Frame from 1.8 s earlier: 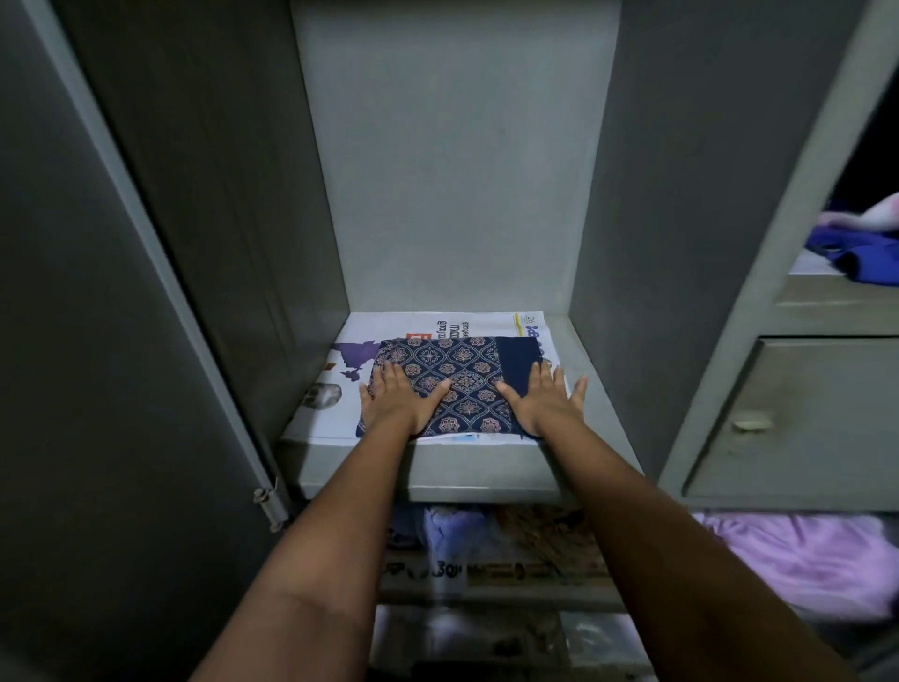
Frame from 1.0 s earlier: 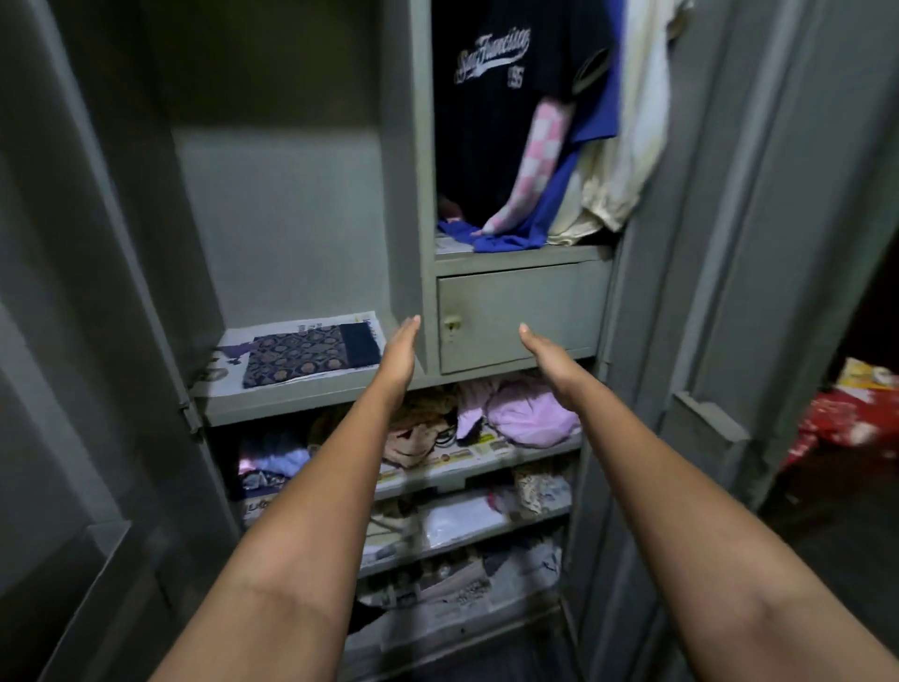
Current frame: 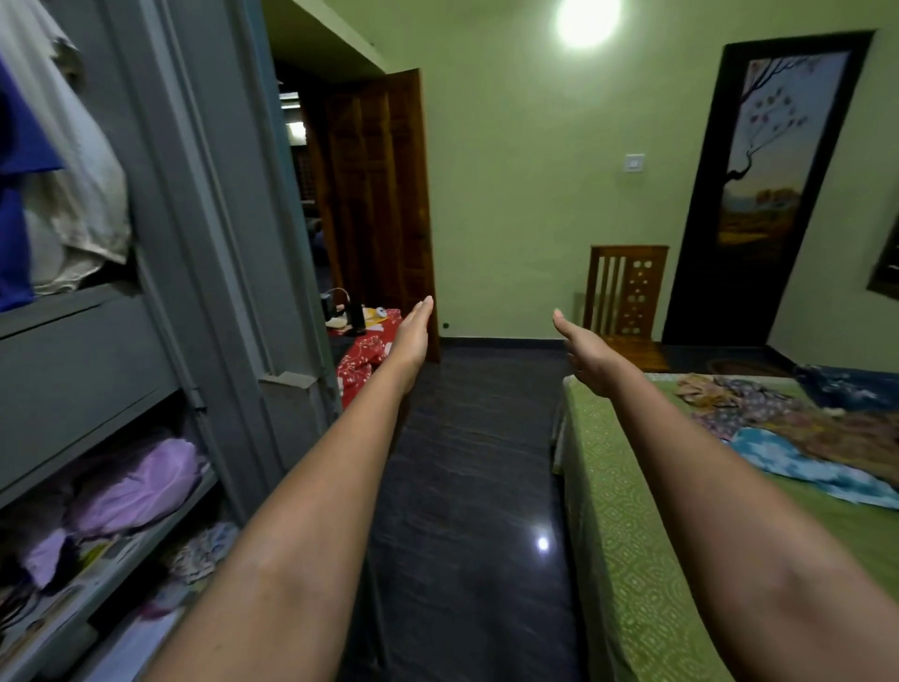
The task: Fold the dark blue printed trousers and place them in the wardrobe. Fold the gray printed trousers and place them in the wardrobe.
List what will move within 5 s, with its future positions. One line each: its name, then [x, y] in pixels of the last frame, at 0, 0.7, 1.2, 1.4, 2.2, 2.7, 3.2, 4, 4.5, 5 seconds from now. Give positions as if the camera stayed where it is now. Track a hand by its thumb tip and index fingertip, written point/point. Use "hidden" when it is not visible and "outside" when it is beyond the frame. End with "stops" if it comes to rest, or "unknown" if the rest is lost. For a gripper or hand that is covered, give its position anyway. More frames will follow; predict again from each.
gray printed trousers with pink trim: [742, 404] [742, 404] [742, 404] [742, 404] [742, 404] [742, 404] [742, 404] [759, 403] [740, 359] [754, 390]
left hand: [434, 297]/[428, 303] [463, 225]/[459, 232] [483, 196]/[479, 203] [498, 193]/[494, 197] [615, 193]/[618, 195] [710, 182]/[724, 190] [741, 248]/[750, 262] [711, 393]/[725, 400] [736, 344]/[730, 345] [698, 388]/[716, 389]
right hand: [549, 310]/[557, 323] [542, 232]/[545, 240] [542, 207]/[550, 215] [546, 204]/[554, 210] [646, 203]/[662, 208] [745, 200]/[771, 208] [755, 284]/[764, 299] [739, 404]/[738, 411] [746, 347]/[743, 344] [727, 397]/[727, 392]

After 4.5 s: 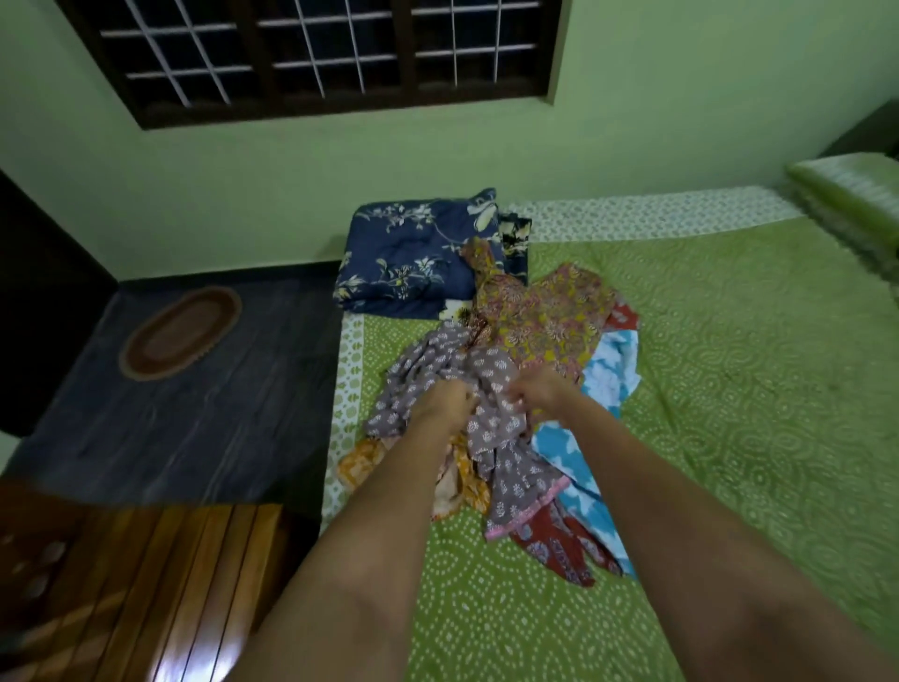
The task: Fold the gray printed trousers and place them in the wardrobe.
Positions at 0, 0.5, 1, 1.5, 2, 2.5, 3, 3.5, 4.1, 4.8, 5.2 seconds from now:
gray printed trousers with pink trim: [485, 408] [468, 398] [463, 395] [511, 414] [755, 582] [838, 549] [737, 472] [688, 523] [620, 471] [569, 477] [572, 500]
left hand: [471, 403]/[468, 415] [450, 492]/[445, 455] [435, 468]/[443, 454] [503, 365]/[517, 289] [848, 129]/outside unknown
right hand: [508, 393]/[511, 397] [506, 453]/[507, 452] [500, 400]/[505, 403] [551, 306]/[549, 308] outside outside [871, 237]/[843, 261] [870, 288]/[853, 339] outside/[887, 286] [830, 269]/[843, 303] [791, 375]/[789, 368]

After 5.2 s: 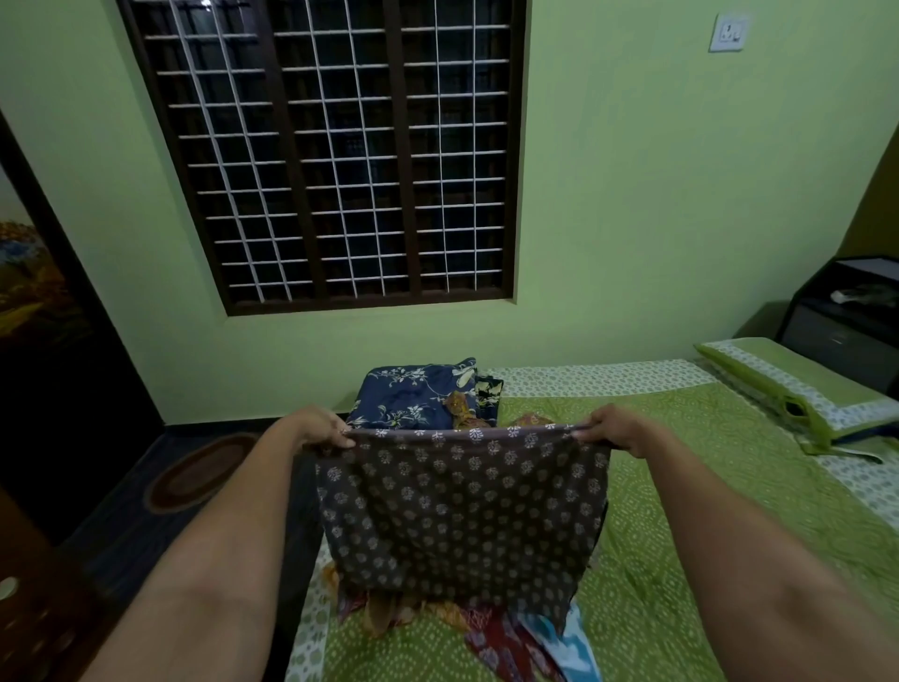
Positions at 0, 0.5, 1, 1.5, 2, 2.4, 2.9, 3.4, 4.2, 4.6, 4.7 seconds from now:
gray printed trousers with pink trim: [461, 518] [474, 460] [485, 349] [507, 386] [474, 421] [431, 420] [503, 494] [746, 576] [888, 623] [842, 444] [822, 453]
left hand: [354, 446]/[352, 440] [339, 352]/[332, 355] [404, 151]/[398, 143] [506, 192]/[500, 178] [475, 210]/[460, 216] [441, 251]/[427, 258] [493, 348]/[479, 352] [695, 438]/[680, 434] [796, 445]/[802, 450] [793, 429]/[783, 433] [784, 475]/[777, 474]
right hand: [573, 440]/[581, 440] [596, 341]/[609, 349] [607, 172]/[598, 171] [500, 184]/[501, 183] [466, 244]/[481, 245] [436, 376]/[453, 368] [615, 397]/[623, 377] outside outside outside outside

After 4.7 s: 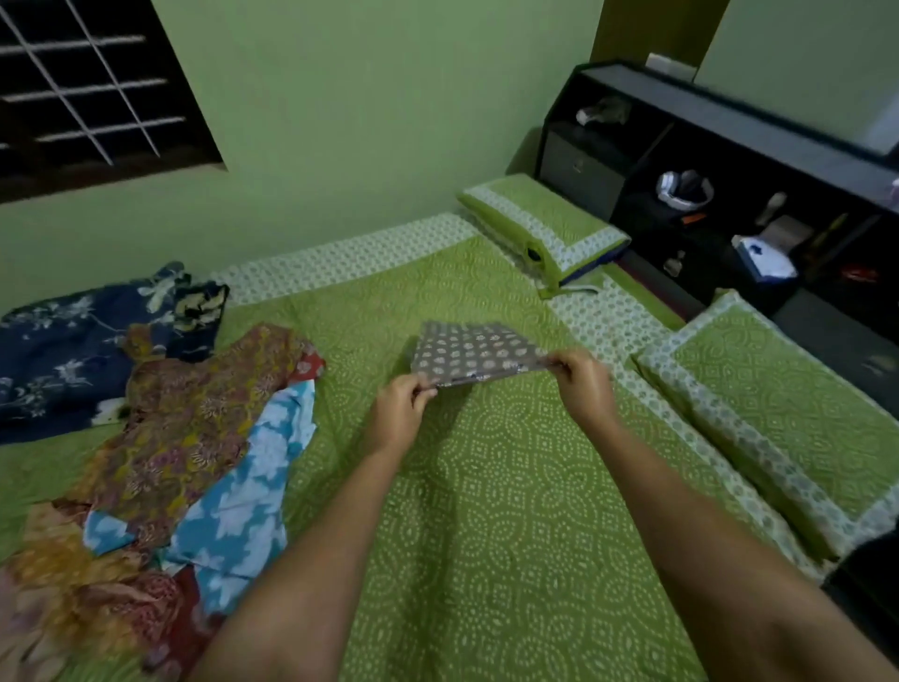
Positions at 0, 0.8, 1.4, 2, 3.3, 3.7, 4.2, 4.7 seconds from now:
gray printed trousers with pink trim: [472, 353] [465, 443] [477, 511] [484, 547] [484, 547] [481, 552] [469, 548] [461, 543]
left hand: [429, 394]/[424, 392] [450, 559]/[463, 536] [473, 672]/[484, 671] [468, 516]/[450, 490] [429, 524]/[401, 527] [436, 469]/[425, 480] [339, 517]/[332, 529] [316, 581]/[318, 545]
right hand: [557, 369]/[548, 362] [516, 553]/[508, 533] [543, 665]/[545, 661] [490, 527]/[499, 501] [503, 563]/[500, 533] [493, 558]/[497, 526] [477, 558]/[484, 526] [390, 579]/[392, 546]

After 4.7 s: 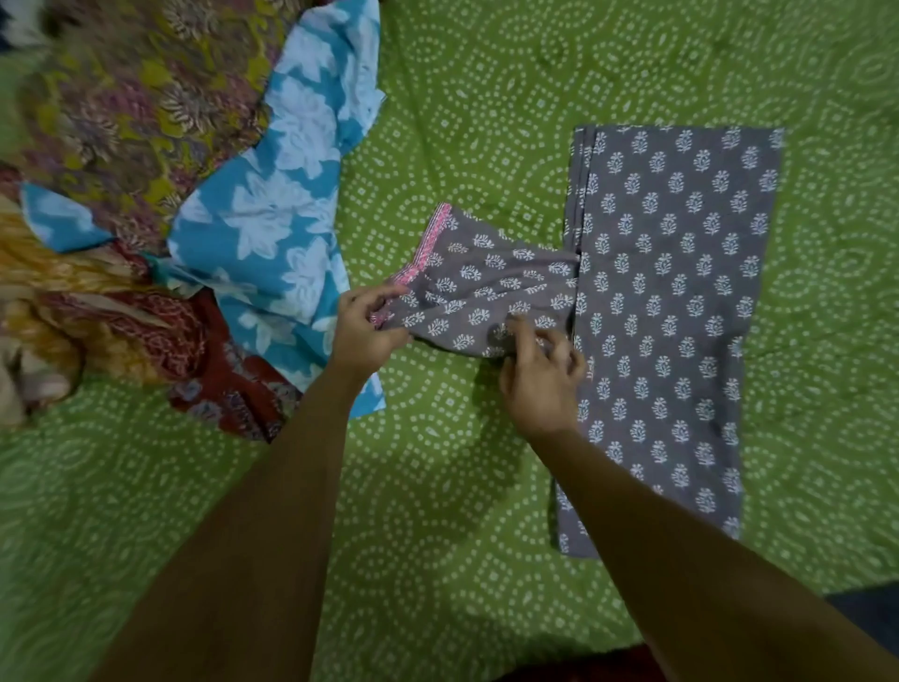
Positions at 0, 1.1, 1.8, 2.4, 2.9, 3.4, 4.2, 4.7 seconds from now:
gray printed trousers with pink trim: [639, 330] [658, 325] [656, 325] [631, 339] [635, 341] [636, 334] [630, 323] [635, 330]
left hand: [395, 342]/[397, 293] [519, 206]/[517, 221] [409, 278]/[385, 252] [367, 297]/[380, 335] [390, 322]/[402, 326] [367, 339]/[343, 332] [372, 325]/[345, 332] [375, 357]/[374, 318]
right hand: [511, 360]/[517, 315] [520, 287]/[544, 218] [559, 262]/[536, 274] [397, 372]/[398, 330] [408, 375]/[406, 340] [489, 377]/[492, 351] [512, 275]/[528, 255] [418, 356]/[440, 315]

